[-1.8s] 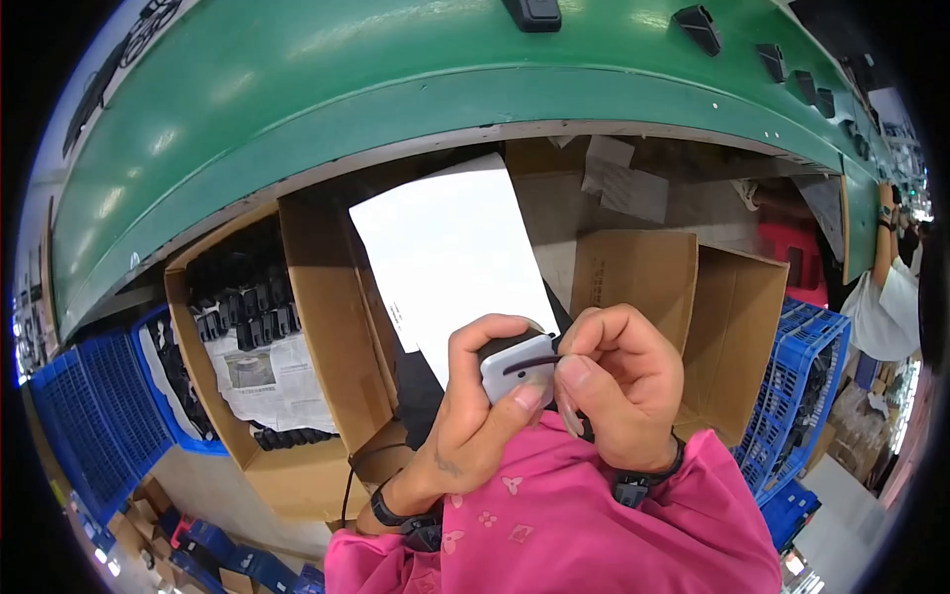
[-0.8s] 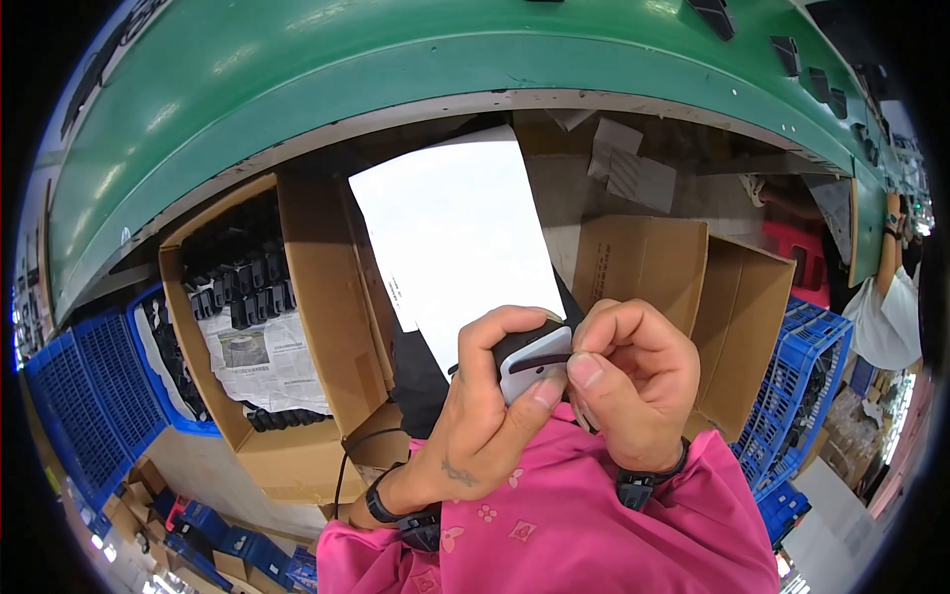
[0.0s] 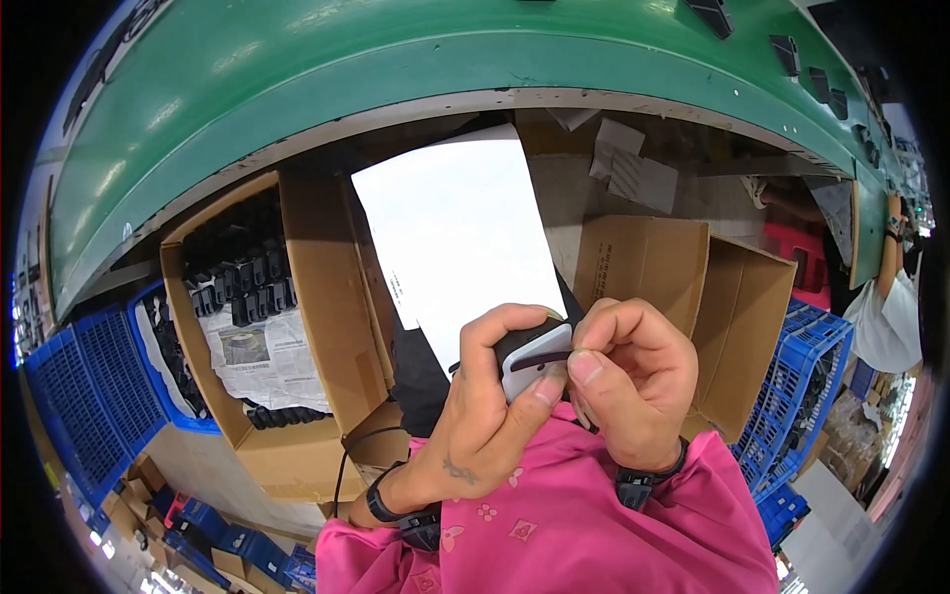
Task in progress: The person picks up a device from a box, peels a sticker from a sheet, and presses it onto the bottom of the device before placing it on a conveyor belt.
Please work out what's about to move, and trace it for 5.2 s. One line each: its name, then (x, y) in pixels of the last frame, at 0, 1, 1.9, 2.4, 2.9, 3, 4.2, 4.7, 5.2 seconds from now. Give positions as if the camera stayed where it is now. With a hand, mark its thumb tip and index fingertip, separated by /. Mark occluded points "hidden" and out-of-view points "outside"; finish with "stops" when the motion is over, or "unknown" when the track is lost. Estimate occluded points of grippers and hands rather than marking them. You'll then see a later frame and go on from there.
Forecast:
black computer mouse with gray base: (534, 357) (529, 354) (511, 344) (448, 319) (464, 324) (464, 322) (487, 411) (500, 433) (525, 400)
black strip sticker: (540, 358) (531, 353) (475, 356) (453, 356) (473, 366) (472, 363) hidden hidden hidden
black strip sticker: hidden hidden hidden hidden hidden hidden (548, 335) (559, 330) (560, 415)
right hand: (583, 360)/(584, 348) (566, 345)/(575, 338) (535, 360)/(540, 326) (521, 358)/(509, 329) (517, 355)/(511, 344) (515, 355)/(513, 344) (607, 334)/(612, 287) (597, 323)/(599, 324) (600, 418)/(613, 387)

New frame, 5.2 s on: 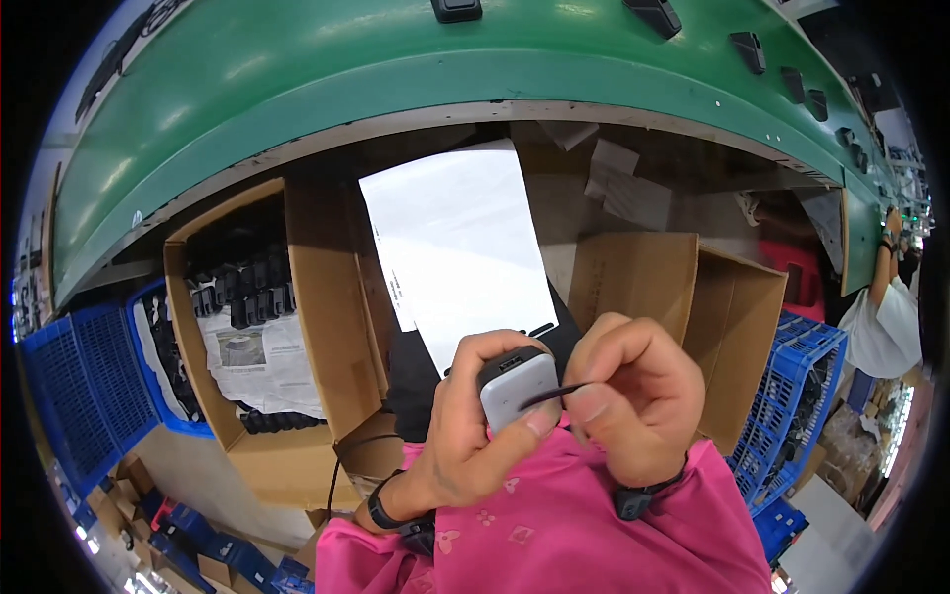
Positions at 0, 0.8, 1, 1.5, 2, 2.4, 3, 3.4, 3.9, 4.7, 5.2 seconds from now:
black computer mouse with gray base: (518, 388) (523, 392) (524, 392) (520, 391) (504, 372) (437, 348) (227, 339) hidden hidden hidden hidden
black computer mouse with gray base: (457, 7) (457, 7) (457, 7) (457, 7) (457, 7) (457, 7) (457, 7) (457, 7) (459, 112) (466, 289) (489, 337)
black strip sticker: (551, 394) (524, 395) (523, 392) (518, 395) (503, 359) (436, 343) hidden hidden hidden hidden hidden
left hand: (542, 412)/(527, 342) (553, 412)/(530, 349) (551, 411)/(531, 348) (549, 411)/(526, 351) (524, 395)/(513, 336) (475, 334)/(463, 318) (235, 335)/(222, 339) (233, 330)/(227, 328) outside (470, 303)/(473, 250) (494, 352)/(487, 289)
right hand: (589, 395)/(602, 369) (557, 392)/(569, 382) (555, 391)/(570, 379) (550, 385)/(567, 377) (549, 349)/(567, 352) (546, 308)/(561, 324) (609, 255)/(619, 272) (591, 264)/(596, 274) (564, 311)/(567, 304) (525, 347)/(532, 335) (571, 340)/(577, 338)

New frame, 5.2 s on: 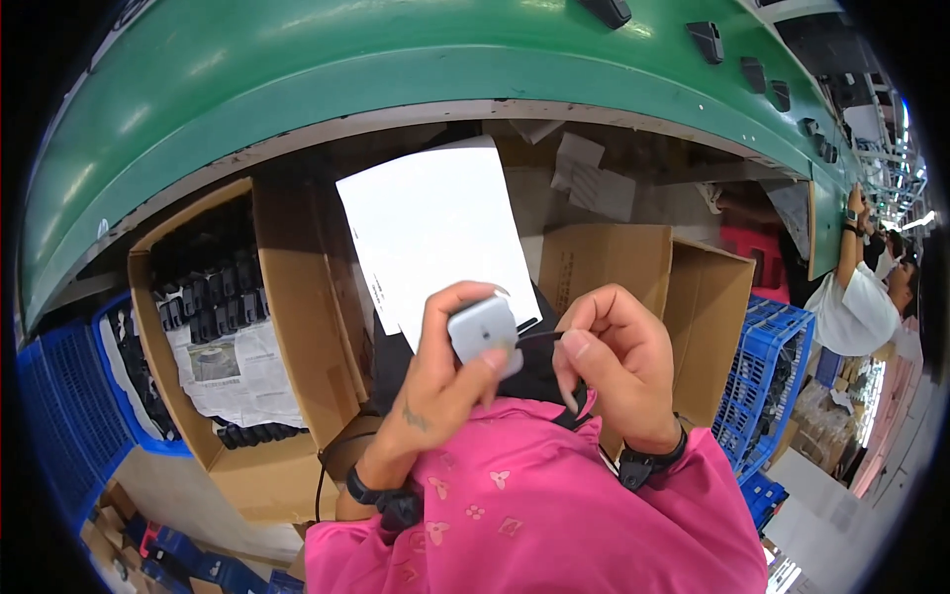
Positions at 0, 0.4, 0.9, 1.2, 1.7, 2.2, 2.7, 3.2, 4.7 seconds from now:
black computer mouse with gray base: (484, 337) (507, 383) (509, 385) (510, 387) (507, 386) (501, 383) (484, 371) (496, 349) (429, 300)
black strip sticker: (537, 337) (508, 381) (506, 383) (507, 386) (502, 382) (496, 380) (479, 354) hidden (440, 332)
left hand: (495, 352)/(481, 290) (518, 408)/(510, 335) (518, 408)/(510, 344) (518, 410)/(509, 344) (515, 408)/(507, 344) (517, 405)/(503, 342) (495, 387)/(483, 327) (467, 378)/(463, 302) (433, 299)/(438, 280)
right hand: (574, 336)/(578, 334) (551, 375)/(561, 366) (546, 379)/(551, 367) (545, 382)/(550, 369) (541, 379)/(546, 367) (532, 373)/(547, 365) (529, 332)/(544, 334) (525, 354)/(522, 332) (504, 360)/(502, 354)

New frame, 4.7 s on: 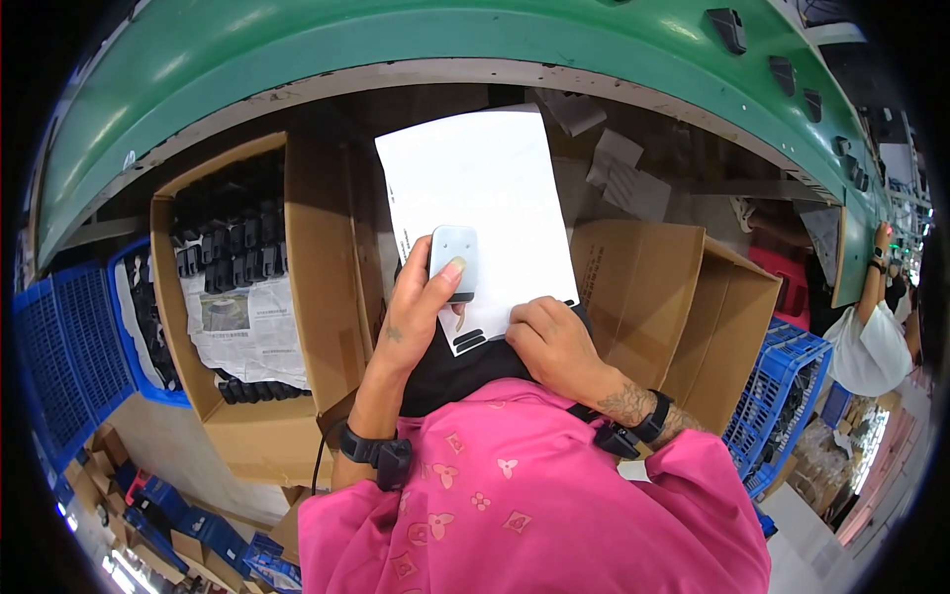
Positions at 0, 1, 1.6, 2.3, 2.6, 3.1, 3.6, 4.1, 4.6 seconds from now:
black computer mouse with gray base: (453, 263) (492, 334) (484, 350) (528, 374) (528, 372) (529, 370) (524, 368) (516, 361) (488, 364)
black strip sticker: (460, 297) hidden (510, 394) hidden hidden hidden hidden hidden (509, 412)
black strip sticker: hidden (531, 281) (588, 305) (534, 370) (532, 367) (531, 364) (526, 366) (518, 361) (483, 333)
left hand: (458, 261)/(464, 245) (499, 357)/(520, 292) (504, 354)/(499, 301) (551, 389)/(527, 320) (553, 386)/(527, 318) (554, 384)/(528, 318) (549, 384)/(521, 319) (543, 375)/(512, 312) (502, 368)/(497, 314)
right hand: (521, 339)/(520, 332) (576, 291)/(577, 273) (622, 316)/(619, 309) (575, 366)/(583, 358) (573, 363)/(583, 357) (570, 360)/(580, 356) (560, 360)/(571, 355) (547, 347)/(563, 346) (567, 315)/(581, 334)

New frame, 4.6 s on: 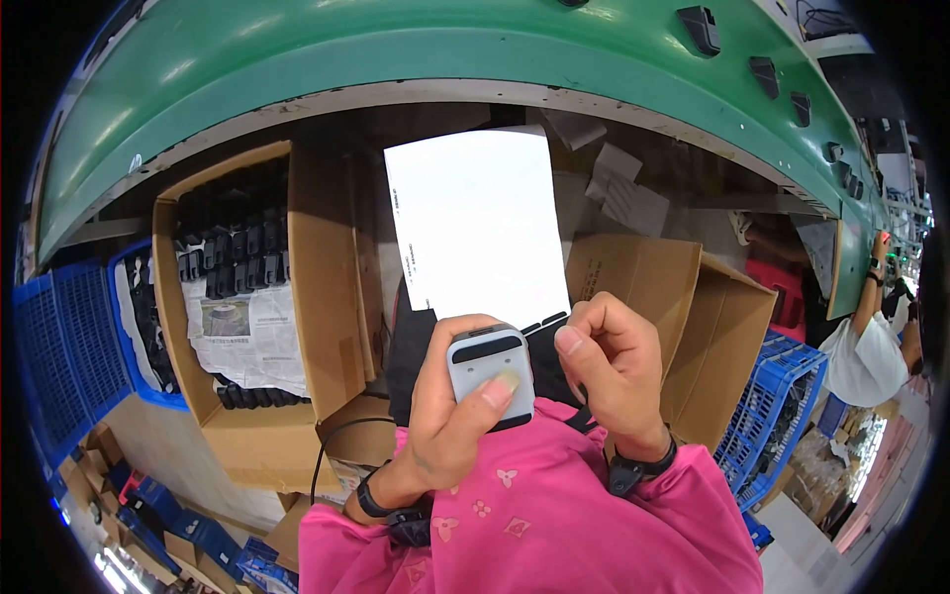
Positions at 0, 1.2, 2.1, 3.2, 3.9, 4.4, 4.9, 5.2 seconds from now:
black computer mouse with gray base: (490, 377) (476, 351) (434, 319) hidden hidden hidden hidden hidden
black computer mouse with gray base: (573, 1) (573, 1) (573, 1) (573, 1) (525, 160) (487, 287) (493, 269) (507, 285)
right hand: (565, 331)/(578, 349) (516, 337)/(529, 337) (484, 296)/(495, 325) (543, 243)/(542, 250) (573, 313)/(583, 290) (542, 336)/(560, 314) (557, 338)/(565, 333) (612, 324)/(616, 323)

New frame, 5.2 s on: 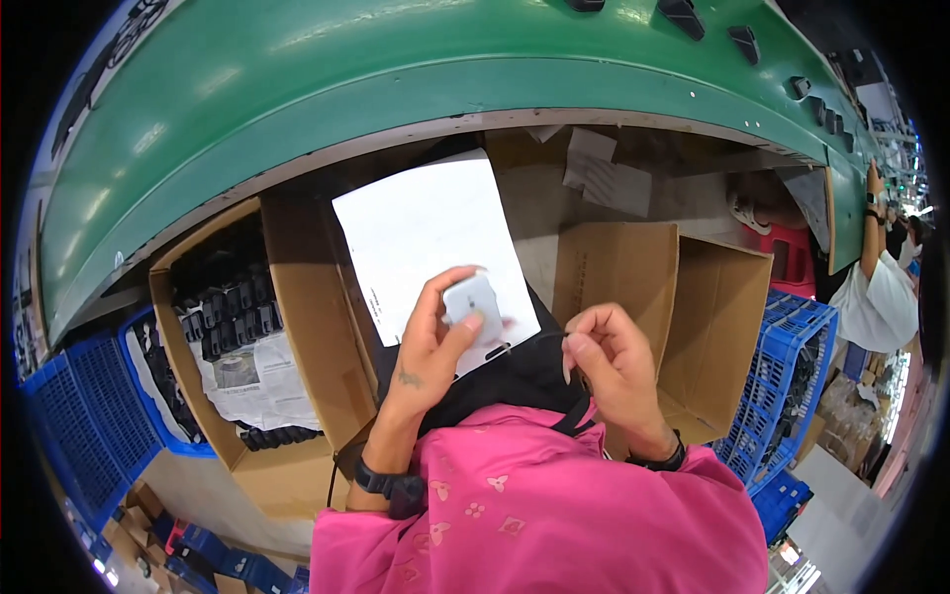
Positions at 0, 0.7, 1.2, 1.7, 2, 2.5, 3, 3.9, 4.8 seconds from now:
black computer mouse with gray base: (472, 309) (496, 383) (495, 387) (489, 384) (485, 381) (462, 382) (466, 382) (449, 340) (422, 312)
black strip sticker: (552, 336) (489, 388) (486, 391) (483, 387) (484, 378) (452, 354) (453, 355) (424, 333) (421, 347)
left hand: (479, 321)/(471, 271) (502, 405)/(487, 339) (504, 409)/(487, 346) (500, 407)/(484, 348) (482, 396)/(483, 341) (422, 366)/(459, 327) (412, 375)/(456, 326) (418, 352)/(423, 295) (405, 331)/(404, 279)
right hand: (574, 337)/(579, 335) (528, 381)/(530, 370) (526, 381)/(530, 374) (518, 376)/(525, 367) (510, 372)/(520, 363) (523, 336)/(501, 338) (493, 363)/(486, 341) (463, 343)/(451, 301) (475, 390)/(466, 365)

